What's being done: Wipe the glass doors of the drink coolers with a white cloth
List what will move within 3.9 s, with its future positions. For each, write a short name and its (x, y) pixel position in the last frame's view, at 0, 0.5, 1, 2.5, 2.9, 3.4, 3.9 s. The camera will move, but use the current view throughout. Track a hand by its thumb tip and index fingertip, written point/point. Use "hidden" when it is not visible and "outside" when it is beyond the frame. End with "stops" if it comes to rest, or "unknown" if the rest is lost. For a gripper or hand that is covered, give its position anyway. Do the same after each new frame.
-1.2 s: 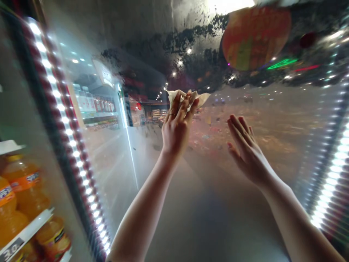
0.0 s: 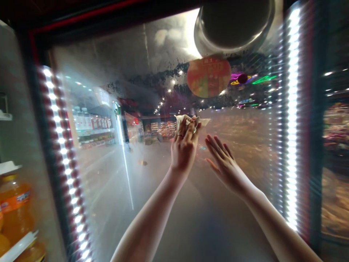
white cloth: (190, 123) (199, 121) (209, 116) (241, 110) (245, 109) (244, 120) (245, 128)
left hand: (189, 134)/(203, 118) (197, 132)/(214, 115) (205, 128)/(225, 108) (239, 123)/(263, 108) (242, 124)/(264, 108) (235, 134)/(265, 117) (245, 137)/(255, 124)
right hand: (208, 158)/(208, 140) (221, 156)/(222, 136) (228, 159)/(228, 140) (278, 148)/(291, 130) (279, 148)/(300, 129) (285, 149)/(302, 131) (292, 150)/(315, 132)

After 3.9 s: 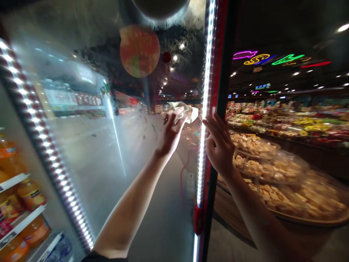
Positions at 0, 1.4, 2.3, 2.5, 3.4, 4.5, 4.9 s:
white cloth: (182, 112) (176, 130) (163, 126) (160, 125) (151, 124) (141, 108) (134, 111)
left hand: (182, 121)/(191, 109) (175, 137)/(181, 136) (164, 132)/(157, 120) (165, 133)/(154, 119) (146, 157)/(134, 139) (127, 164)/(116, 150) (127, 164)/(117, 151)
right hand: (212, 135)/(209, 118) (212, 134)/(201, 119) (173, 137)/(164, 123) (167, 133)/(161, 124) (156, 131)/(145, 122) (148, 119)/(135, 108) (142, 120)/(124, 107)

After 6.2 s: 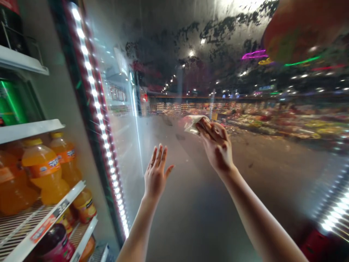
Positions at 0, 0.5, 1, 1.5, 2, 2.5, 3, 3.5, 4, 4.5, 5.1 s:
white cloth: (194, 124) (186, 126) (176, 126) (164, 127) (152, 126) (144, 126) (141, 124) (134, 124) (123, 129) stops
left hand: (170, 164)/(165, 148) (167, 165)/(162, 149) (160, 167)/(152, 150) (160, 167)/(150, 150) (156, 171)/(142, 153) (157, 173)/(143, 153) (151, 170)/(135, 152) (146, 166)/(131, 148) (146, 167)/(131, 148) (149, 167)/(135, 147) (160, 183)/(149, 163)
right hand: (202, 133)/(193, 121) (193, 134)/(182, 122) (184, 134)/(172, 122) (172, 135)/(159, 123) (161, 132)/(144, 122) (152, 132)/(136, 122) (147, 130)/(134, 120) (140, 128)/(125, 118) (126, 132)/(114, 125) (124, 128)/(111, 121) (124, 133)/(111, 127)

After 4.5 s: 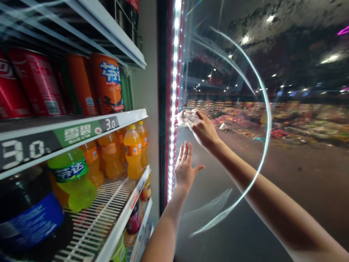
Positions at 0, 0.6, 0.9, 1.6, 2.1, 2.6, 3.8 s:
white cloth: (186, 118) (183, 120) (188, 124) (182, 135) (193, 138) (206, 141) (234, 131)
left hand: (200, 166)/(190, 142) (211, 185)/(204, 161) (212, 185)/(205, 162) (212, 185)/(204, 162) (210, 184)/(203, 161) (209, 184)/(202, 161) (229, 188)/(223, 162)
right hand: (186, 121)/(175, 113) (184, 127)/(173, 119) (190, 130)/(179, 120) (188, 138)/(175, 129) (199, 142)/(187, 134) (214, 146)/(201, 137) (238, 140)/(227, 127)

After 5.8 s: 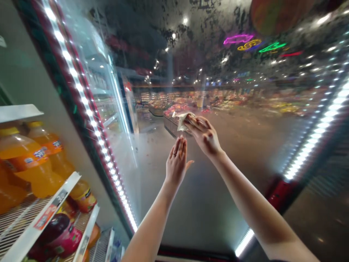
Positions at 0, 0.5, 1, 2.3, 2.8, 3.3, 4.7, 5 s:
white cloth: (183, 121) (192, 122) (187, 118) (225, 110) (234, 97) (238, 105) (258, 119) (252, 116)
left hand: (190, 160)/(186, 140) (195, 162)/(190, 143) (192, 161)/(188, 143) (207, 161)/(202, 142) (206, 160)/(201, 142) (205, 160)/(201, 141) (223, 160)/(222, 138) (226, 161)/(225, 140)
right hand: (191, 129)/(182, 120) (201, 128)/(190, 122) (197, 126)/(184, 120) (228, 120)/(221, 108) (236, 109)/(228, 97) (241, 115)/(232, 105) (263, 125)/(257, 117) (260, 124)/(253, 116)

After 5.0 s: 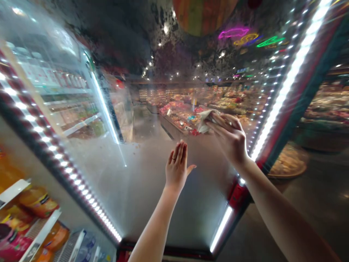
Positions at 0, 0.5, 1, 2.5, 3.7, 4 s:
white cloth: (207, 121) (216, 129) (214, 135) (233, 132) (222, 144) (215, 143)
left hand: (192, 164)/(185, 144) (194, 164)/(186, 146) (192, 163)/(184, 145) (242, 141)/(240, 127) (223, 158)/(230, 150) (219, 154)/(223, 144)
right hand: (216, 128)/(205, 121) (223, 135)/(214, 128) (224, 141)/(214, 134) (239, 143)/(241, 131) (249, 150)/(269, 135) (247, 153)/(259, 139)

